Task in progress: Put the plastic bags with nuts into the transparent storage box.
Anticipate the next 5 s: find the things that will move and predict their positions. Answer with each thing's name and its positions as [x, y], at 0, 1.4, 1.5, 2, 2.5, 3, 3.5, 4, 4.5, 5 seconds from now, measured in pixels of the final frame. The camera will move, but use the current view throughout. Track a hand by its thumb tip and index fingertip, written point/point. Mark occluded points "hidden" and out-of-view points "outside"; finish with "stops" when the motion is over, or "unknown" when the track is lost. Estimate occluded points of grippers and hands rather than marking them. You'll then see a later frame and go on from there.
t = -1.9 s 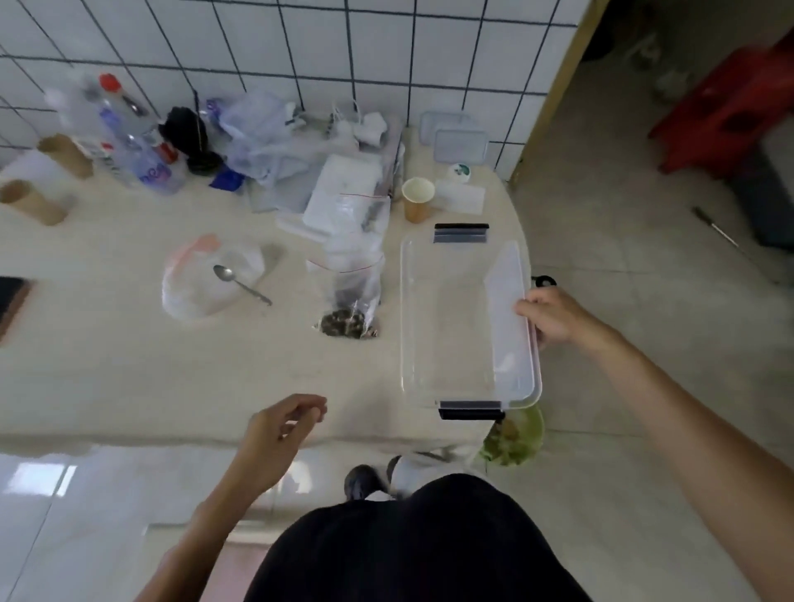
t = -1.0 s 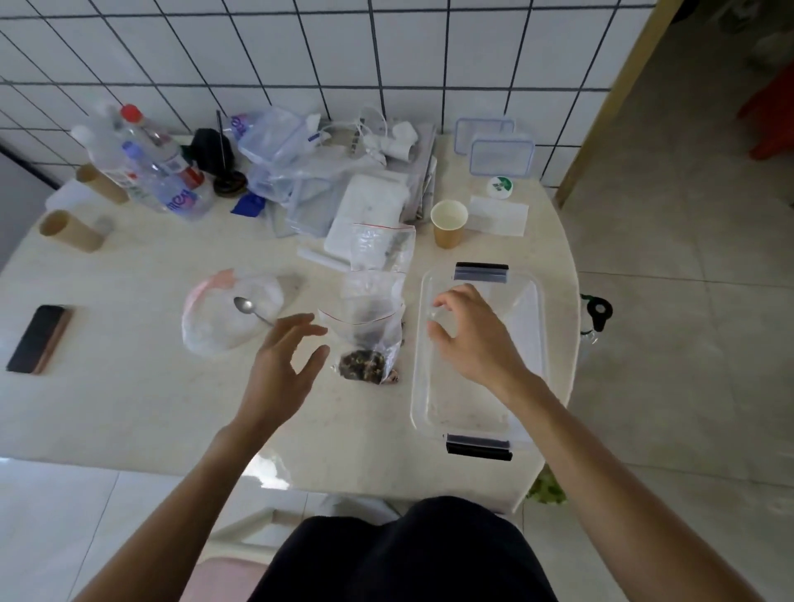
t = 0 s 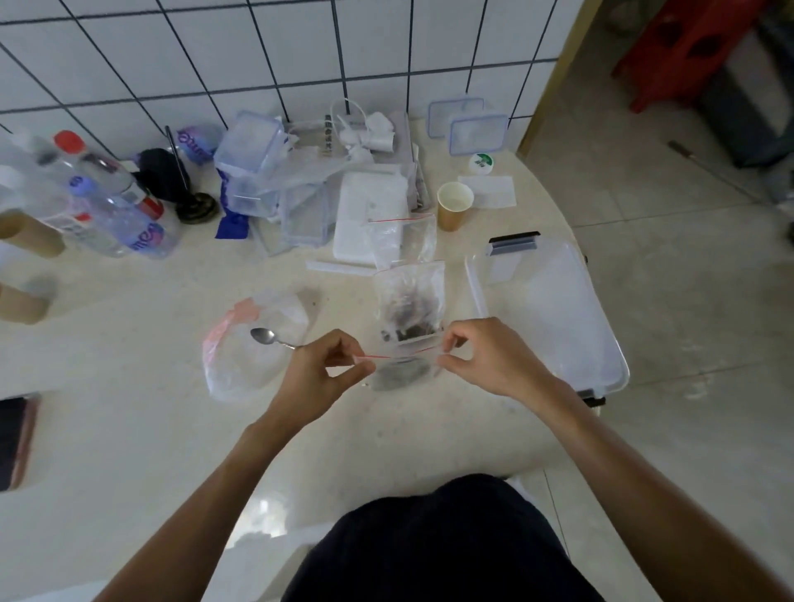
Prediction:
zip bag of dark nuts: [411, 304] [411, 304] [411, 304] [411, 304] [411, 304] [411, 304] [411, 304] [411, 307] [401, 318] [394, 322]
left hand: [371, 366]/[358, 361] [364, 341]/[366, 343] [364, 341]/[367, 343] [366, 344]/[370, 347] [356, 343]/[358, 354] [360, 350]/[360, 362] [335, 309]/[354, 322] [380, 278]/[385, 285] [382, 299]/[380, 299] [374, 304]/[373, 304]
right hand: [436, 358]/[448, 355] [373, 340]/[376, 342] [372, 341]/[375, 343] [371, 342]/[375, 347] [404, 336]/[411, 341] [446, 346]/[463, 351] [441, 285]/[444, 297] [423, 269]/[424, 249] [396, 301]/[399, 301] [385, 300]/[388, 301]

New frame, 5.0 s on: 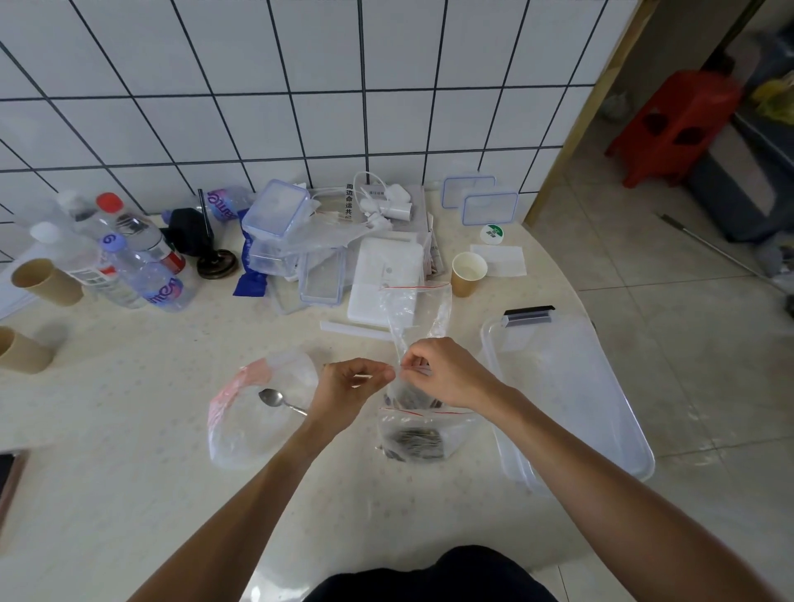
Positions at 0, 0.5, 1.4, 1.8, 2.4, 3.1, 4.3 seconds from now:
zip bag of brown nuts: [417, 315] [417, 315] [417, 315] [417, 315] [417, 315] [426, 331] [417, 343]
left hand: [391, 374]/[390, 373] [395, 370]/[396, 373] [372, 371]/[371, 382] [380, 362]/[382, 374] [380, 302]/[382, 312] [398, 318]/[390, 324] [397, 333]/[398, 332]
right hand: [402, 370]/[405, 371] [402, 367]/[404, 371] [449, 366]/[462, 375] [452, 372]/[463, 381] [434, 295]/[453, 279] [456, 313]/[455, 318] [405, 330]/[408, 333]

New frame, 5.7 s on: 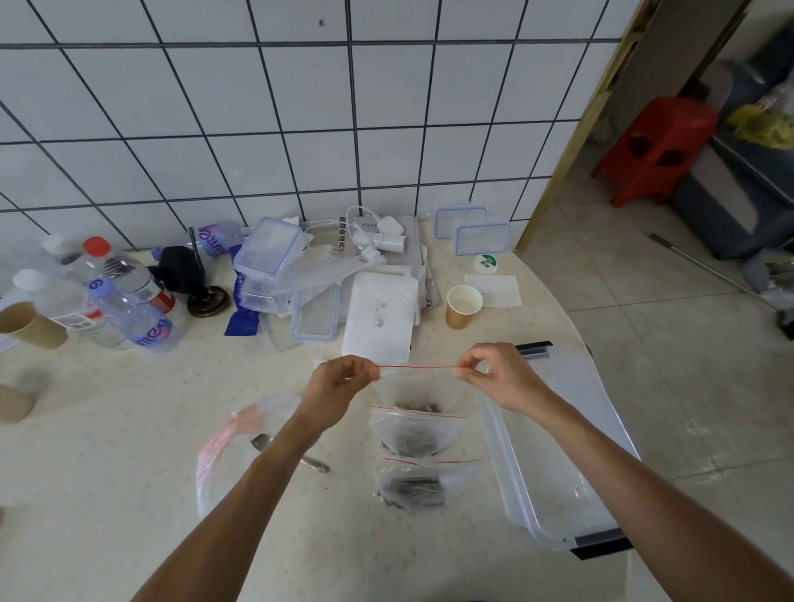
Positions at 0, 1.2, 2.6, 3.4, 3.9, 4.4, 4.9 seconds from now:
transparent storage box with black latches: [564, 448] [564, 448] [564, 448] [564, 448] [564, 448] [558, 453] outside
zip bag of dark seeds: [418, 484] [418, 484] [502, 447] [539, 461] [539, 468] stops
zip bag of dark nuts: [416, 433] [418, 439] [511, 431] [542, 443] hidden hidden hidden
zip bag of brown nuts: [417, 390] [421, 416] [501, 400] [527, 415] [512, 410] stops
left hand: [376, 372]/[375, 376] [405, 415]/[408, 407] [495, 367]/[502, 365] [523, 414]/[521, 402] [535, 365]/[538, 346] [518, 366]/[506, 353] [469, 524]/[466, 524]
right hand: [455, 373]/[459, 375] [443, 411]/[434, 394] [577, 363]/[566, 357] [558, 402]/[556, 398] [614, 436]/[617, 412] [614, 519]/[610, 521] outside

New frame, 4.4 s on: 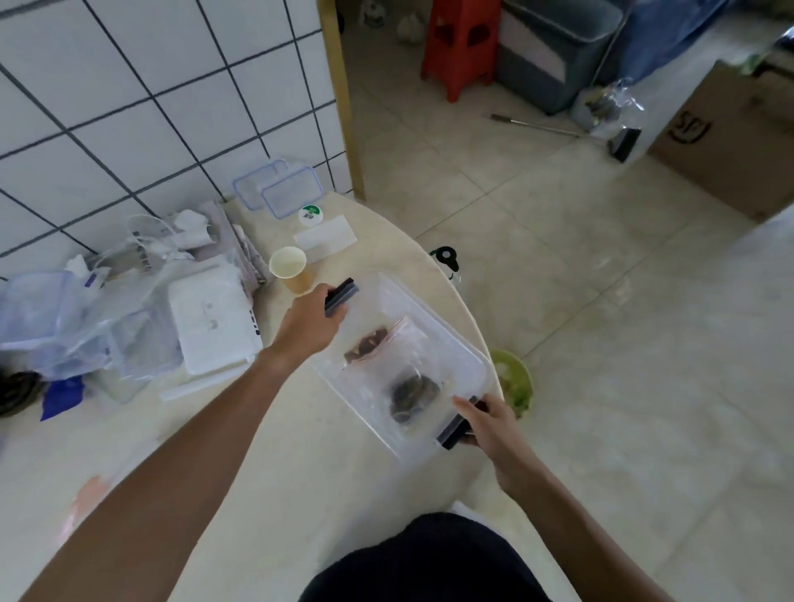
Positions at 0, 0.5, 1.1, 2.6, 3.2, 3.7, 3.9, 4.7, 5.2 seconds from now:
transparent storage box with black latches: [399, 366] [427, 522] outside outside hidden hidden hidden hidden hidden
left hand: [344, 306]/[333, 298] [315, 477]/[319, 477] [682, 515]/[657, 492] outside unknown
right hand: [454, 398]/[453, 402] [525, 527]/[519, 532] outside outside unknown

